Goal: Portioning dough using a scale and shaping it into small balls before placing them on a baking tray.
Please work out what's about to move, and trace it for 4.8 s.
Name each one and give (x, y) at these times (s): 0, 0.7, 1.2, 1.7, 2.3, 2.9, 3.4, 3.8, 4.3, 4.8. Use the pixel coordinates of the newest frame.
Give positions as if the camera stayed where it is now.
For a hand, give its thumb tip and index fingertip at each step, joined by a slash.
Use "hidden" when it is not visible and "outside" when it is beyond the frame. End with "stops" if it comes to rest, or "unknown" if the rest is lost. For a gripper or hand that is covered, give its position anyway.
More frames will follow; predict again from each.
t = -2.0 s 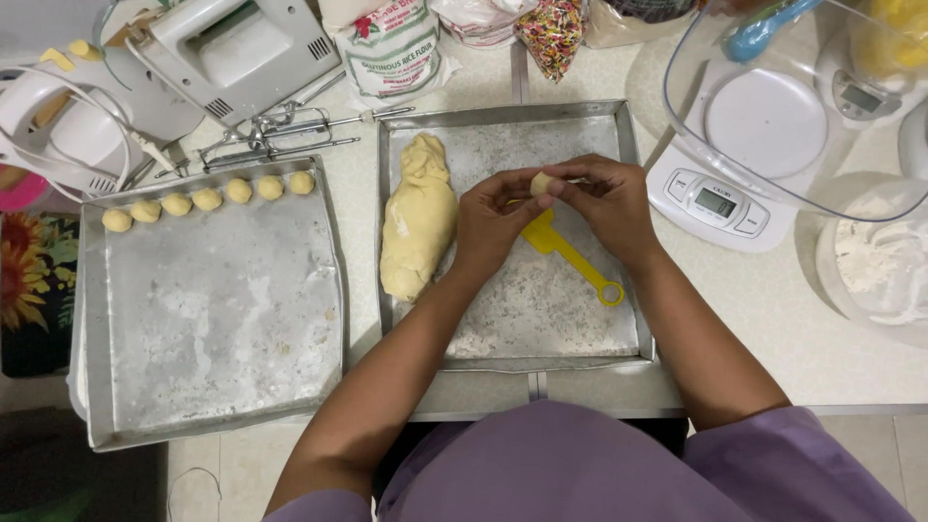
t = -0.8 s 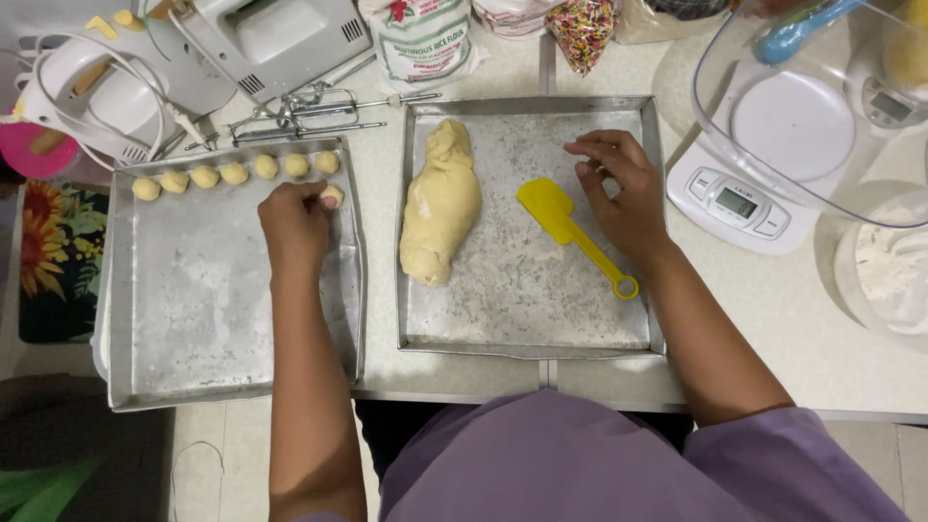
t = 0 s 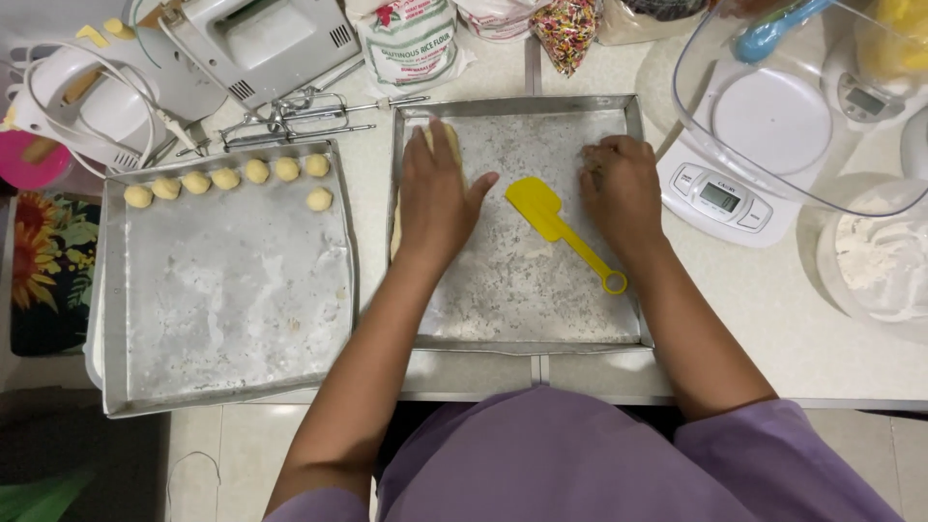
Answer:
large log of dough: (428, 200) (454, 207) (458, 227) stops
yellow plastic spatula: (561, 231) (561, 231) (561, 223) (554, 218) (556, 209) (541, 209) (547, 223) (527, 183) (545, 222) (540, 214)
left hand: (494, 179)/(433, 125) (479, 190)/(487, 139) (523, 224)/(528, 172) (520, 210)/(507, 171) (532, 207)/(517, 180) (526, 204)/(514, 187) (523, 202)/(512, 184) stops
right hand: (590, 171)/(587, 155) (597, 160)/(587, 155) (552, 232)/(563, 202) (549, 235)/(559, 196) (563, 207)/(569, 178) (547, 202)/(542, 177) (552, 216)/(547, 191) (525, 173)/(519, 147) (548, 212)/(544, 190) (542, 207)/(536, 183)

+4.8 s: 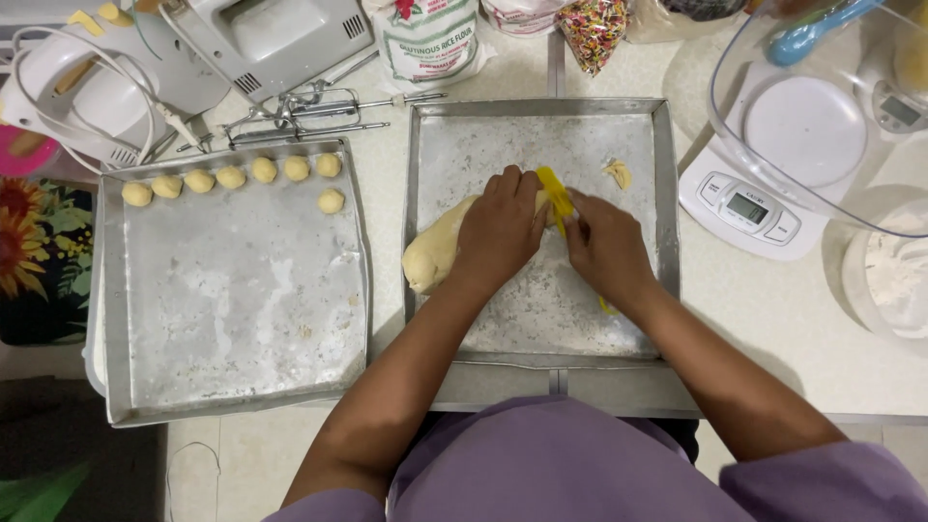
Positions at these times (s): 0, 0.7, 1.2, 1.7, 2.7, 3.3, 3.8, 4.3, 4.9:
yellow plastic spatula: (573, 233) (570, 225) (567, 218) (583, 252) (601, 240) stops
cut portion of dough: hidden hidden hidden hidden (540, 204) (792, 108) (828, 128) stops
left hand: (544, 206)/(533, 190) (541, 208)/(534, 192) (544, 211)/(538, 194) (536, 207)/(531, 187) (522, 209)/(523, 188) (518, 196)/(513, 171) (527, 197)/(524, 178) (531, 208)/(532, 180) (533, 212)/(535, 185)
right hand: (566, 218)/(560, 192) (559, 209)/(548, 181) (552, 199)/(539, 175) (576, 237)/(565, 207) (545, 218)/(520, 179) (786, 121)/(783, 88) (788, 102)/(789, 73) (611, 182)/(592, 160) (613, 187)/(607, 184)

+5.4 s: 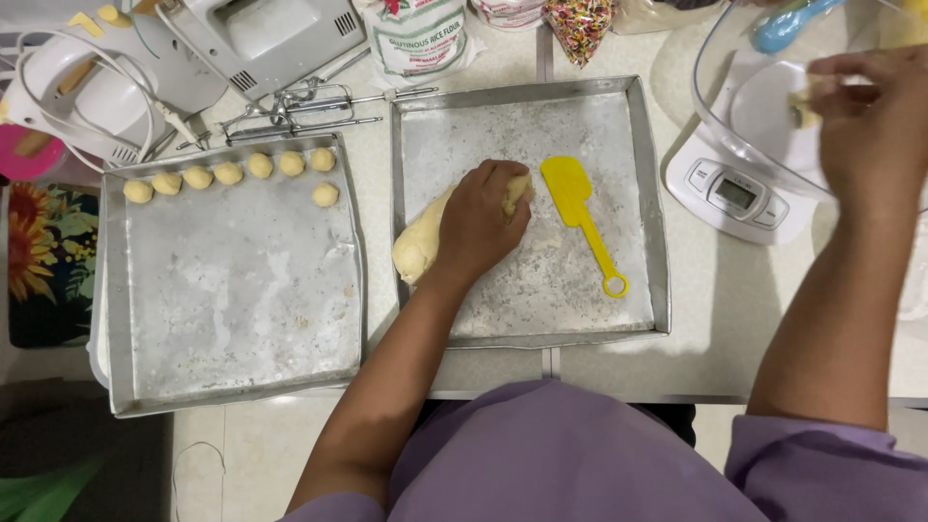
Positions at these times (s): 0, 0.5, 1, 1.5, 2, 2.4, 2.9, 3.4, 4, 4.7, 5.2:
cut portion of dough: (806, 110) (806, 110) (806, 110) (806, 110) (806, 110) (806, 110) (800, 102) (694, 95) (585, 167) (574, 160) (569, 181)
left hand: (525, 200)/(524, 174) (525, 200)/(524, 174) (526, 199)/(524, 174) (528, 194)/(523, 166) (523, 186)/(522, 171) (531, 200)/(517, 161) (501, 188)/(494, 156) (537, 205)/(521, 148) (539, 175)/(548, 146) (566, 188)/(556, 150) (561, 182)/(559, 153)
right hand: (822, 74)/(808, 63) (797, 106)/(815, 96) (807, 58)/(810, 40) (567, 192)/(559, 186) (564, 196)/(560, 192) (586, 178)/(581, 177) (786, 121)/(792, 87) (669, 111)/(704, 62) (574, 164)/(565, 158) (576, 150)/(558, 152) (572, 165)/(566, 163)

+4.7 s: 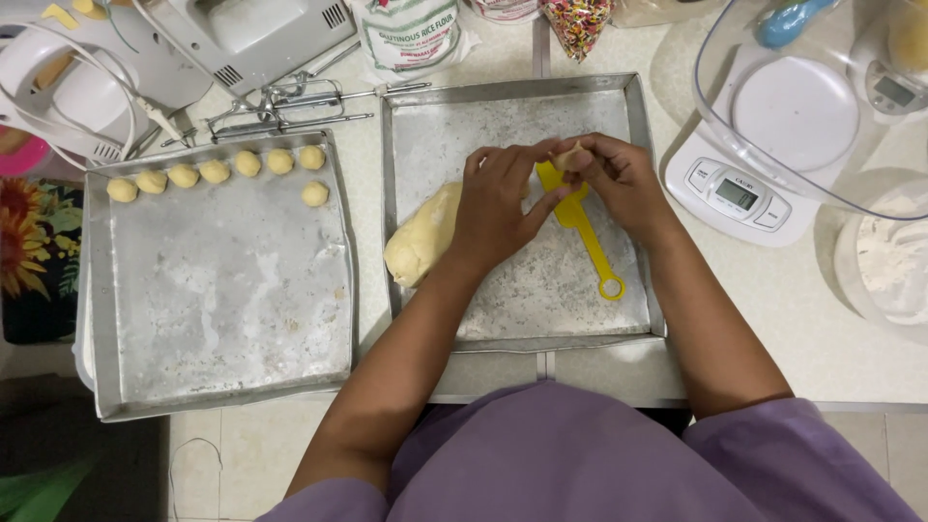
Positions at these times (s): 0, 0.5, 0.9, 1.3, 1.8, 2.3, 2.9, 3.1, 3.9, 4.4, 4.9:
cut portion of dough: (573, 160) (567, 180) (564, 172) (553, 165) (558, 171) (553, 169) (560, 173) (555, 175) (560, 166) (562, 174) (549, 175)
left hand: (564, 188)/(554, 148) (559, 182)/(557, 151) (552, 178)/(543, 168) (560, 180)/(538, 156) (553, 184)/(546, 173) (549, 178)/(540, 163) (555, 181)/(557, 164) (544, 178)/(547, 172) (553, 176)/(551, 157) (553, 189)/(550, 177) (542, 176)/(549, 156)
right hand: (575, 148)/(556, 150) (570, 163)/(565, 161) (555, 182)/(558, 158) (551, 176)/(548, 151) (553, 178)/(554, 162) (563, 176)/(558, 139) (569, 169)/(567, 167) (563, 176)/(563, 172) (569, 168)/(573, 142) (569, 168)/(575, 159) (546, 191)/(544, 162)

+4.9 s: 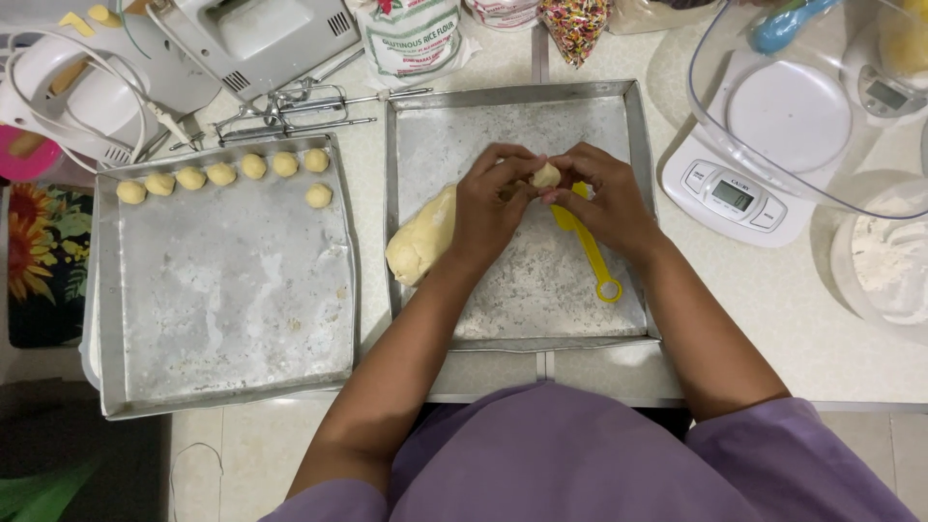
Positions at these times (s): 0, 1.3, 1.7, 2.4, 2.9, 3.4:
left hand: (540, 178)/(547, 158) (539, 178)/(546, 173) (535, 169)/(537, 167) (549, 181)/(549, 153) (543, 185)/(546, 175) (540, 172)/(539, 138)
right hand: (544, 192)/(542, 164) (566, 167)/(567, 163) (542, 186)/(549, 144) (555, 172)/(547, 151) (558, 176)/(562, 173) (542, 184)/(554, 129)

